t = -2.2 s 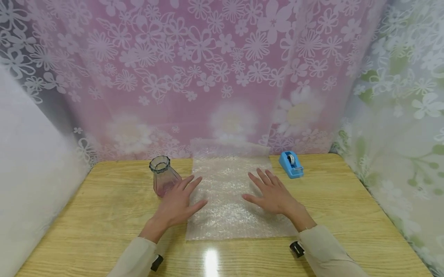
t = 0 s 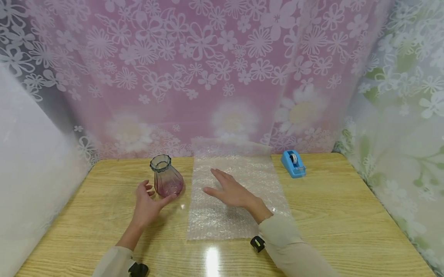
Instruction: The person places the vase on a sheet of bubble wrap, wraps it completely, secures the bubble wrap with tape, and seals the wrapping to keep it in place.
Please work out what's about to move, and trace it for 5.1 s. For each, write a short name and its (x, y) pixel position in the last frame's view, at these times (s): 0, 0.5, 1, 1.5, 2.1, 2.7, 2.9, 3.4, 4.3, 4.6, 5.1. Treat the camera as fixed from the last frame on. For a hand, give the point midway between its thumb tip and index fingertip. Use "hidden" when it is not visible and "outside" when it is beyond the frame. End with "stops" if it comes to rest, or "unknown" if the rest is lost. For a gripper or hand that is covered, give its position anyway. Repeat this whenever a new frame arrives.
purple and blue glass vase: (166, 178) (166, 178) (166, 178) (165, 177) (166, 177) (168, 178) (167, 178) (167, 178) (164, 174) (172, 174) (184, 174)
left hand: (166, 186) (168, 186) (172, 183) (172, 183) (172, 184) (175, 186) (175, 187) (174, 185) (172, 182) (178, 182) (188, 182)
right hand: (213, 177) (201, 177) stops

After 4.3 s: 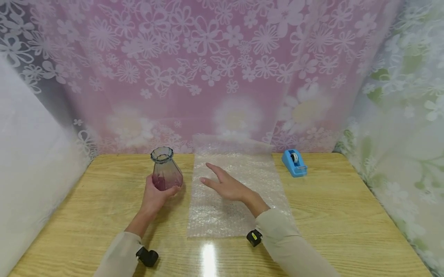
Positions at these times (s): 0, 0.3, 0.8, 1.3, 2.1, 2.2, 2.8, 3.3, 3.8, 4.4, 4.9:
purple and blue glass vase: (166, 171) (173, 171) (186, 170) (199, 171) (214, 180) (215, 182) (221, 185) (225, 187) (229, 189) (234, 192) (236, 193)
left hand: (173, 179) (178, 179) (189, 179) (197, 177) (207, 182) (208, 182) (214, 185) (217, 186) (222, 187) (227, 190) (229, 192)
right hand: (209, 169) (219, 167) (239, 168) (256, 169) (260, 177) unknown

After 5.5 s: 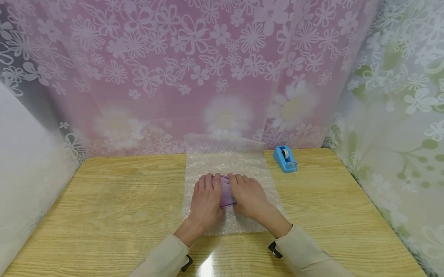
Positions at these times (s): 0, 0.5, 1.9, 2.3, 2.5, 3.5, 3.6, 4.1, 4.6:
purple and blue glass vase: (232, 190) (235, 188) (241, 188) (242, 191) (243, 192) (243, 203) (244, 205) (244, 211) (243, 212)
left hand: (223, 189) (228, 188) (225, 187) (226, 191) (225, 190) (228, 204) (229, 206) (229, 211) (229, 215)
right hand: (237, 188) (241, 187) (238, 188) (237, 191) (236, 191) (237, 204) (237, 206) (237, 212) (236, 215)

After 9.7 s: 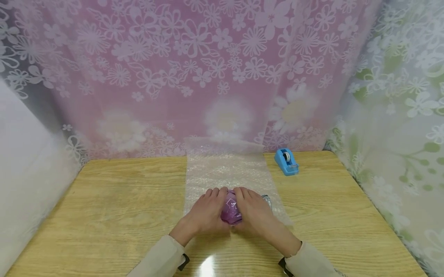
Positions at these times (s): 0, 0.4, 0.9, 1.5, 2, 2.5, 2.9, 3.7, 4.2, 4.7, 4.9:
left hand: (235, 207) (237, 208) (235, 207) (231, 211) (230, 211) (231, 207) (231, 202) (228, 201) (228, 196) (229, 207) (229, 204)

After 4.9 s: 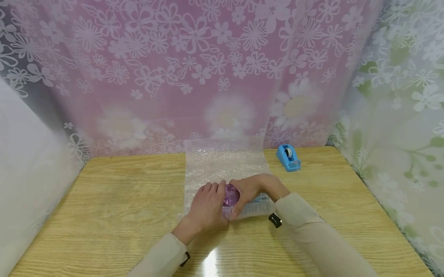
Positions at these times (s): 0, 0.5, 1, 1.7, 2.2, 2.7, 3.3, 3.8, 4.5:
purple and blue glass vase: (239, 197) (239, 197) (238, 196) (237, 195) (236, 194) (237, 194) (238, 197) (241, 207) (236, 204)
left hand: (230, 202) (229, 203) (230, 203) (229, 200) (229, 199) (230, 198) (230, 203) (233, 212) (231, 199)
right hand: (235, 203) (234, 199) (237, 195) (238, 206) (238, 196) (239, 185) (242, 190) (238, 207) (234, 207)

